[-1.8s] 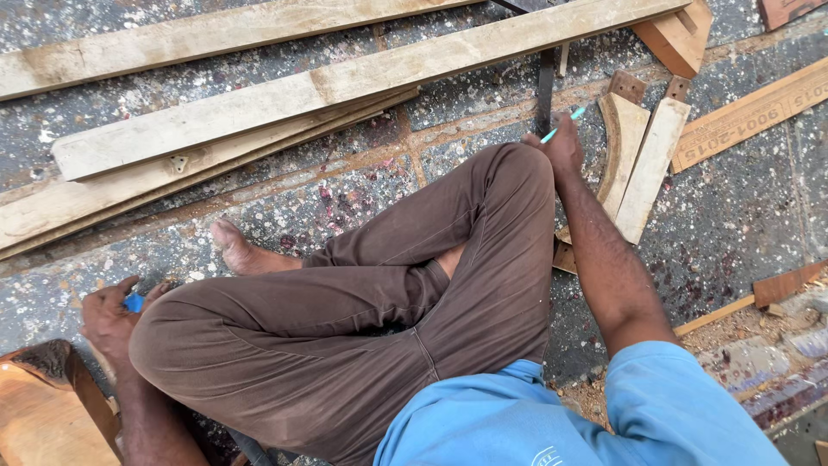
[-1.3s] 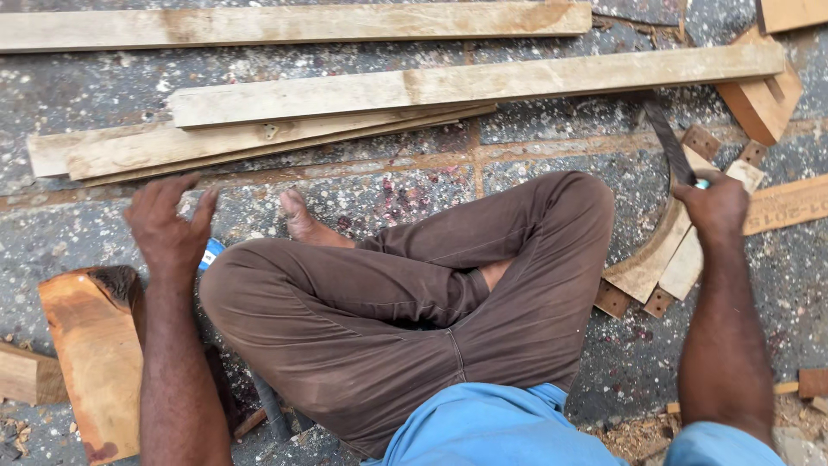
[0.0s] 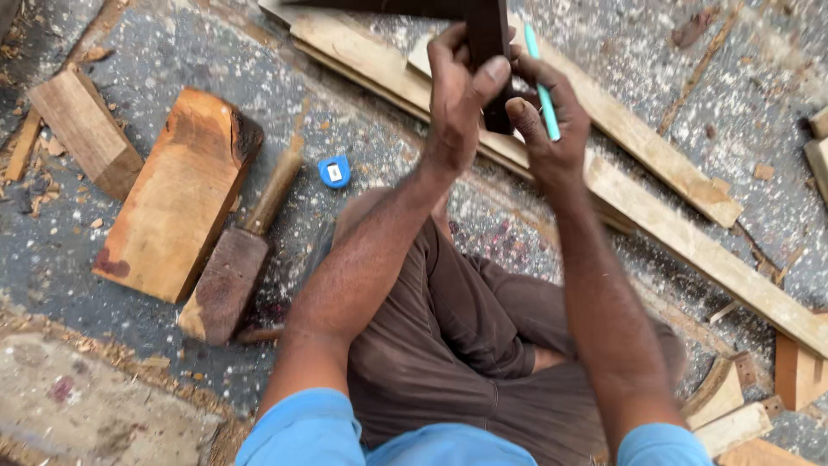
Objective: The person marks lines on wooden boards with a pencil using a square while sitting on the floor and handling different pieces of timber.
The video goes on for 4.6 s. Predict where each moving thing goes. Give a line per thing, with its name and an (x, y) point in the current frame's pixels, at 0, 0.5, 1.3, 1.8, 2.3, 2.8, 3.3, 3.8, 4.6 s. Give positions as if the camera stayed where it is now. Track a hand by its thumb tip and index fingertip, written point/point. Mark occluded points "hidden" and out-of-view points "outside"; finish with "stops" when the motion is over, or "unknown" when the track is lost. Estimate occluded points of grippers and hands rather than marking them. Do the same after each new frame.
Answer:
metal try square: (453, 10) (425, 66) (427, 91) (423, 87) (424, 88) (429, 87) (429, 95) stops
turquoise pencil: (541, 84) (556, 53) (552, 54) (552, 51) (551, 45) (554, 46) (463, 4) outside outside
left hand: (495, 72)/(472, 27) (539, 56)/(524, 47) (529, 55)/(509, 28) (532, 57)/(512, 24) (534, 54)/(513, 23) (535, 53)/(511, 28) (520, 61)/(512, 24) (521, 64)/(511, 48) (529, 59)/(516, 27)
right hand: (520, 99)/(526, 68) (535, 45)/(531, 36) (529, 52)/(526, 45) (527, 44)/(524, 42) (526, 41)/(523, 38) (530, 41)/(527, 38) (457, 7)/(453, 9) outside outside

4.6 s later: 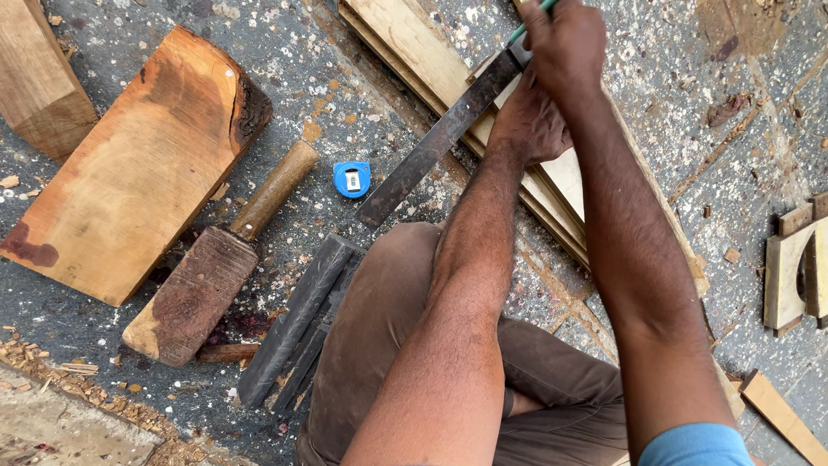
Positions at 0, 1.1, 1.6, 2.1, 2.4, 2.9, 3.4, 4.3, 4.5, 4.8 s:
metal try square: (446, 127) (442, 135) (442, 116) (486, 84) (245, 418) (217, 449) (247, 441) (329, 419) stops
turquoise pencil: (533, 18) (487, 45) (612, 282) (611, 310) (619, 323) (627, 301) (627, 279) (658, 280) stops
long pale board with brown band: (567, 179) (567, 179) (567, 179) (567, 179) (567, 179) (567, 179) (659, 295) (698, 283) (700, 280) (690, 274)
stacked pair of short boards: (433, 75) (433, 75) (433, 75) (433, 75) (433, 75) (433, 75) (433, 75) (480, 170) (479, 178) (456, 115)
left hand: (570, 121)/(565, 81) (561, 123)/(549, 86) (569, 88)/(540, 64) (453, 5)/(401, 3) (287, 193)/(244, 202) (254, 253)/(219, 278) (483, 196)/(480, 161) (458, 191)/(495, 151) (457, 198)/(487, 155) (434, 144)/(467, 93)
right hand: (519, 11)/(527, 30) (473, 56)/(484, 60) (605, 269)/(603, 261) (604, 302)/(606, 291) (613, 315)/(613, 305) (620, 295)/(620, 287) (584, 292)/(619, 267) (607, 287)/(646, 279) stops

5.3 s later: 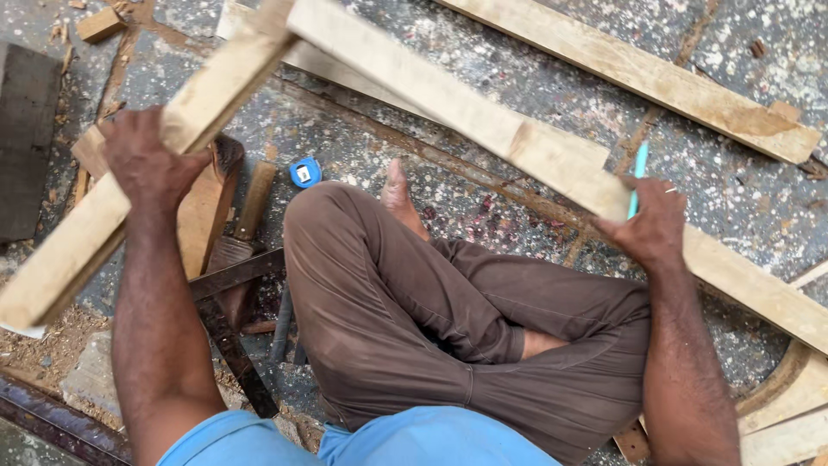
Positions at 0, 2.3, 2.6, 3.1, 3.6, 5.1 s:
turquoise pencil: (638, 179) (651, 87) (636, 80) (707, 65) outside (786, 426)
long pale board with brown band: (563, 166) (517, 189) (522, 181) (542, 160) (518, 151) (541, 174)
stacked pair of short boards: (149, 168) (260, 30) stops
short pale board: (382, 91) (585, 69) (564, 83) (634, 88) outside (810, 357)
left hand: (203, 154)/(160, 113) (407, 69)/(393, 19) (442, 189)/(460, 135) (433, 154)/(455, 106) (445, 102)/(466, 48) (591, 233)/(617, 186)
right hand: (589, 225)/(623, 182) (586, 131)/(634, 86) (571, 134)/(618, 86) (621, 133)/(681, 89) (772, 171)/outside (725, 385)/(781, 417)

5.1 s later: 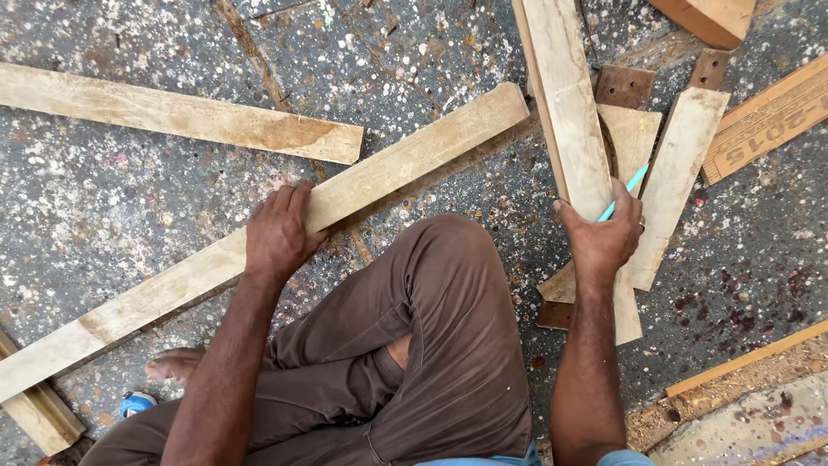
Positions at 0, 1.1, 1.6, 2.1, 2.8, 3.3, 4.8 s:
turquoise pencil: (624, 193) (515, 131) (280, 75) (398, 214) (474, 84) (476, 97) (483, 80)
long pale board with brown band: (233, 256) (223, 250) (216, 242) (208, 216) stops
long pale board with stained end: (142, 109) (142, 109) (92, 141) (3, 280) (92, 331) (169, 320) (132, 325)
short pale board: (576, 129) (430, 29) stops
left hand: (336, 232)/(306, 182) (314, 233)/(271, 182) (170, 278)/(152, 271) (28, 201)/(59, 185) (122, 277)/(164, 263) (196, 269)/(235, 266) (183, 261)/(203, 243)
right hand: (559, 209)/(617, 186) (489, 163)/(488, 142) (297, 155)/(291, 94) (389, 272)/(389, 210) (481, 144)/(467, 95) (479, 156)/(464, 96) (491, 146)/(478, 97)

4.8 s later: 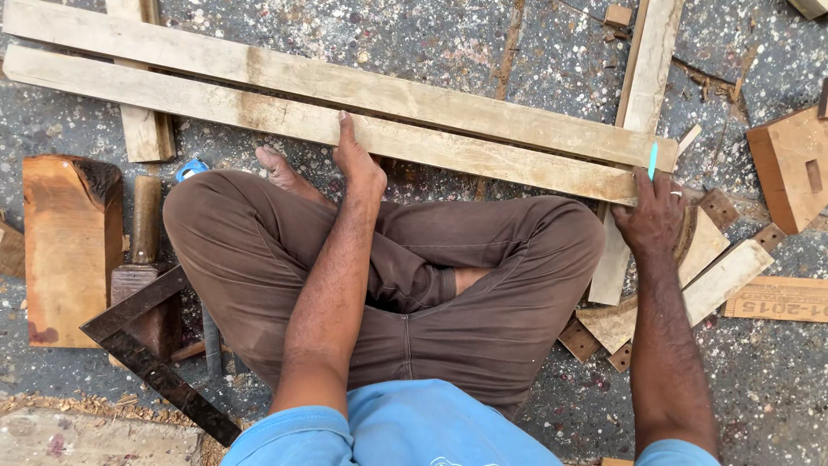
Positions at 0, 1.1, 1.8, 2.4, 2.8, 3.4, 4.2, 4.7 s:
metal try square: (145, 365) (145, 365) (145, 365) (145, 365) (145, 365) (145, 365) (145, 365) (144, 342)
turquoise pencil: (652, 162) (694, 212) (708, 187) (680, 188) (672, 180) (665, 182) (631, 107) (238, 113)
long pale board with stained end: (323, 126) (375, 140) (369, 140) (379, 127) (364, 113) (369, 106) (303, 109) (303, 109)
left hand: (342, 114)/(350, 115) (364, 116)/(366, 115) (365, 117)/(364, 119) (360, 106)/(356, 114) (354, 102)/(356, 125) (354, 100)/(354, 122) (196, 205)/(172, 184) (175, 380)/(161, 388)
right hand: (615, 210)/(640, 170) (687, 206)/(699, 196) (680, 193)/(693, 184) (656, 186)/(674, 168) (651, 181)/(666, 165) (647, 183)/(661, 169) (623, 99)/(624, 77) (257, 143)/(238, 135)

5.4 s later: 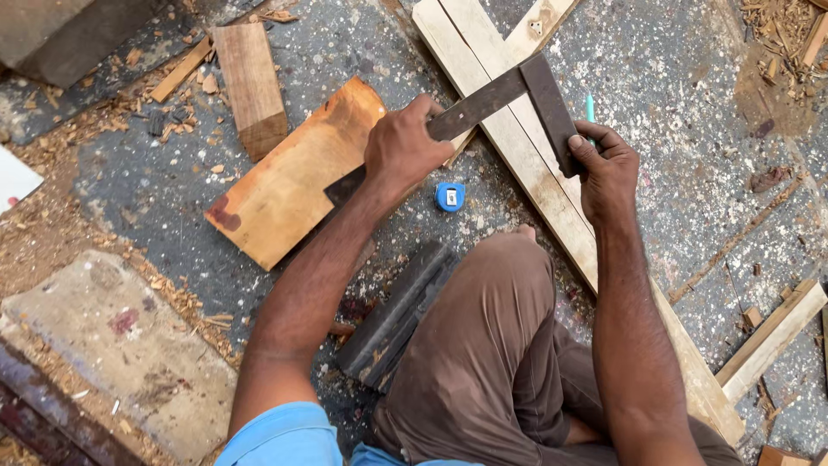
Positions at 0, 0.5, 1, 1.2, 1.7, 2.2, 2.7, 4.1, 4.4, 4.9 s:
metal try square: (472, 110) (454, 35) (430, 71) (434, 69) (433, 67) (434, 64) (435, 62) (446, 65) (443, 59) (434, 74)
turquoise pencil: (590, 111) (589, 29) (563, 39) (566, 51) (563, 45) (563, 44) (564, 39) (617, 34) outside outside
left hand: (438, 141)/(432, 122) (565, 74)/(559, 37) (562, 64)/(540, 40) (562, 69)/(540, 46) (564, 76)/(541, 46) (566, 75)/(542, 44) (570, 70)/(542, 41) (573, 57)/(545, 39) (568, 56)/(543, 35) (555, 78)/(546, 35)
right hand: (572, 141)/(574, 128) (575, 56)/(575, 41) (552, 57)/(550, 45) (549, 76)/(551, 59) (547, 69)/(547, 60) (549, 67)/(547, 57) (551, 62)/(549, 52) (578, 58)/(615, 10) outside outside

